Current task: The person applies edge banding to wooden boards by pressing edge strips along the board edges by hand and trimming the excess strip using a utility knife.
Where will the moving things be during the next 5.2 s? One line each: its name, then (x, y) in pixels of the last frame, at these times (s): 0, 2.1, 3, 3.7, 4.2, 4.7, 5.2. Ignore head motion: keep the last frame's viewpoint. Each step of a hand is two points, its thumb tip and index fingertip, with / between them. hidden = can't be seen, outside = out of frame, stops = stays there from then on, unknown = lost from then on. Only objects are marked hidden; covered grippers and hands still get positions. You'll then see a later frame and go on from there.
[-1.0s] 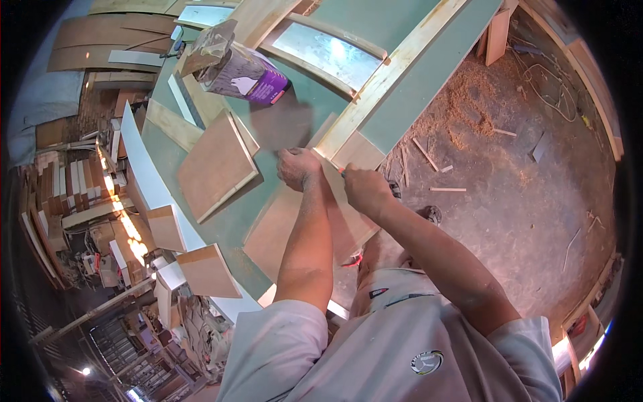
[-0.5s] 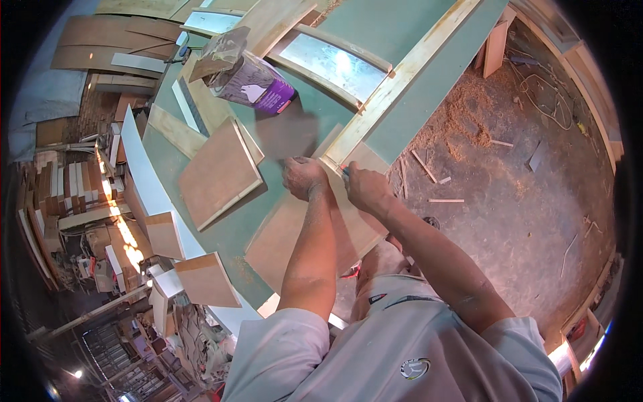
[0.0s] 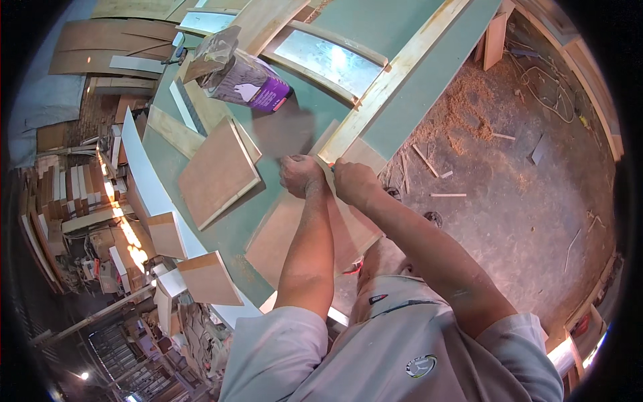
orange and black utility knife: (333, 166) (338, 166) (364, 185) (332, 164) (365, 188) (339, 128) (338, 116)
edge-banded plywood board: (323, 223) (327, 222) (326, 222) (324, 225) (326, 220) (328, 213) (338, 220)
left hand: (295, 158)/(293, 163) (298, 155)/(295, 161) (295, 156)/(293, 162) (296, 157)/(293, 162) (295, 154)/(294, 160) (304, 148)/(303, 159) (313, 167)/(307, 175)
right hand: (341, 179)/(346, 173) (344, 172)/(350, 169) (370, 194)/(375, 189) (340, 175)/(345, 170) (371, 196)/(376, 190) (346, 140)/(357, 126) (363, 220)/(371, 214)

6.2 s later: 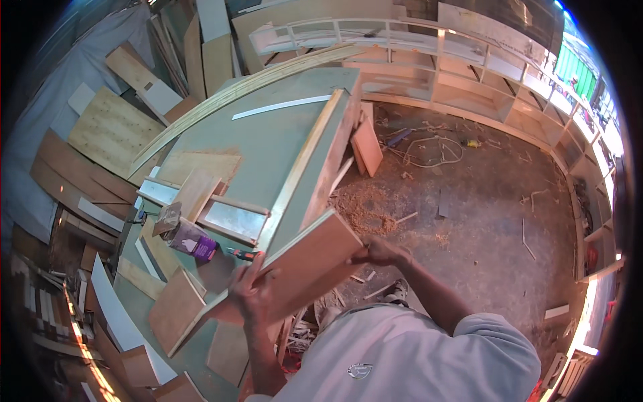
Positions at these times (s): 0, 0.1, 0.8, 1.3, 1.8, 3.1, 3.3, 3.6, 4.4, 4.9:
edge-banded plywood board: (296, 271) (327, 253) (444, 208) (443, 147) (416, 108) (360, 131) (371, 144) (370, 144) (370, 144) hidden
left hand: (277, 272)/(260, 257) (315, 253)/(303, 235) (440, 207)/(440, 191) (408, 144)/(401, 133) (365, 104)/(370, 111) (398, 200)/(409, 210) (425, 207)/(435, 215) (432, 201)/(445, 209) (409, 260)/(414, 265) (414, 272)/(421, 272)
right hand: (347, 262)/(345, 251) (374, 239)/(369, 229) (479, 181)/(471, 185) (488, 137)/(487, 145) (463, 101)/(460, 104) (381, 140)/(379, 140) (382, 153)/(383, 153) (371, 150)/(370, 151) (369, 182)/(371, 183) (316, 225)/(319, 228)

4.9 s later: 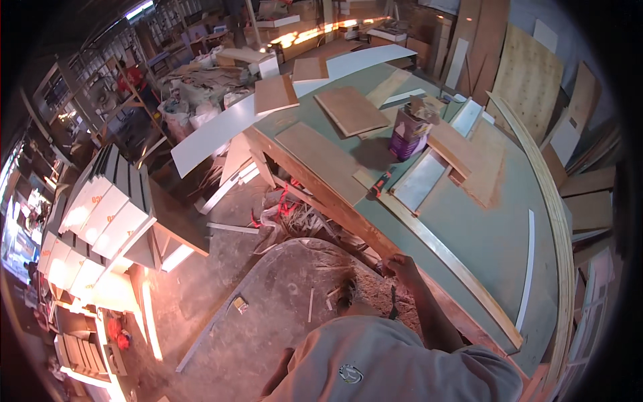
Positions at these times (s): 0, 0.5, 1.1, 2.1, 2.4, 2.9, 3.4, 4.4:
plywood board with glue stripe: (275, 94) (275, 94) (275, 94) (277, 96) (272, 92) (256, 95) (256, 105) (322, 152)
left hand: (299, 335)/(295, 342) (286, 283)/(281, 288) (297, 170)/(298, 174) (290, 106)/(299, 117) (282, 100)/(288, 107) (244, 108)/(248, 110) (222, 134)/(224, 132) (284, 137)/(284, 137)
right hand: (387, 261)/(384, 264) (369, 206)/(365, 210) (358, 146)/(358, 148) (376, 199)/(375, 199) (368, 157)/(366, 159) (365, 145)/(367, 151) (376, 105)/(380, 114) (347, 188)/(355, 186)

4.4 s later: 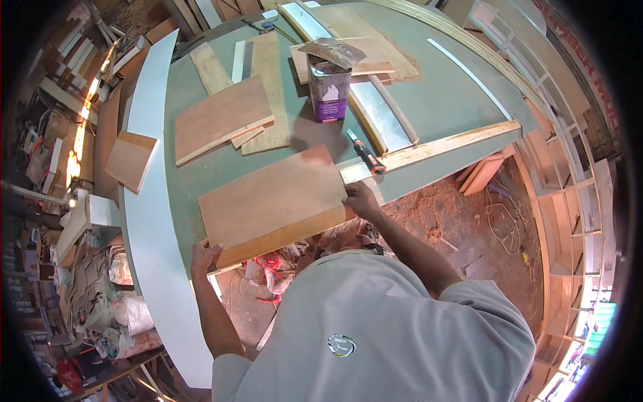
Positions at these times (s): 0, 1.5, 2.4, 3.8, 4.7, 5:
long white edge strip with glued back: (432, 149) (435, 148) (418, 165) (354, 196) stops
left hand: (221, 245)/(219, 244) (391, 179)/(377, 159) (341, 181)/(335, 182) (225, 254)/(221, 255) stops
right hand: (345, 199)/(343, 188) (421, 160)/(420, 140) (434, 159)/(429, 158) (365, 197)/(369, 188) stops

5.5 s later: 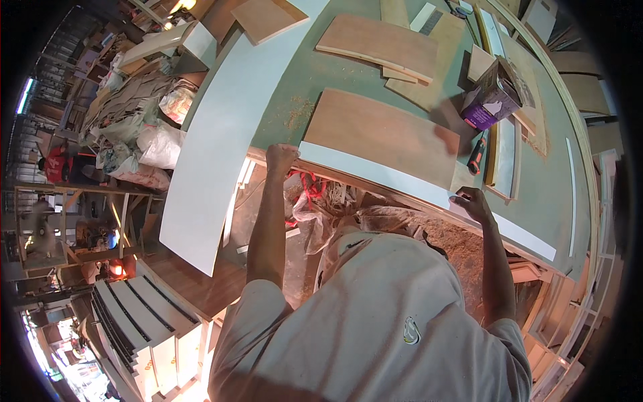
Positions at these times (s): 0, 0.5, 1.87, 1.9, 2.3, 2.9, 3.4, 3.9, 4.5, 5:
left hand: (297, 152)/(296, 151) (294, 154)/(293, 150) (289, 153)/(290, 150) (289, 153)/(289, 150) (288, 152)/(288, 150) (289, 152)/(288, 149) (288, 152)/(288, 149) (300, 164)/(299, 143) (301, 165)/(303, 143) (300, 160)/(305, 144)
right hand: (451, 199)/(458, 199) (451, 199)/(457, 199) (446, 200)/(452, 200) (445, 200)/(452, 200) (444, 202)/(452, 199) (445, 201)/(454, 198) (436, 207)/(438, 189) stops

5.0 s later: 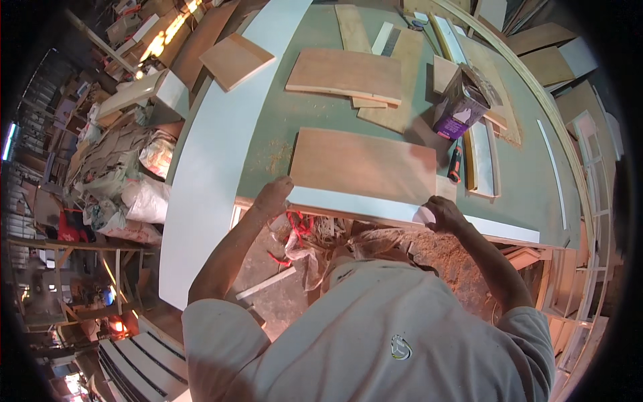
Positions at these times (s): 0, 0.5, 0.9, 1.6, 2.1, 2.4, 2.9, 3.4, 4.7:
long white edge strip with glued back: (414, 213) (422, 219) (425, 216) (432, 219) (438, 220) (426, 218) (421, 218) (420, 219) (454, 222)
left hand: (287, 204)/(290, 187) (294, 211)/(291, 192) (298, 209)/(291, 189) (339, 176)/(321, 159) (350, 184)/(336, 162) (350, 182)/(336, 159) (313, 172)/(292, 159) (313, 168)/(292, 156) (349, 224)/(343, 190)
right hand: (429, 224)/(425, 208) (425, 233)/(426, 213) (419, 229)/(423, 212) (382, 197)/(395, 175) (397, 199)/(412, 181) (382, 194)/(395, 176) (367, 189)/(379, 168) (364, 189)/(376, 170) (416, 228)/(430, 201)

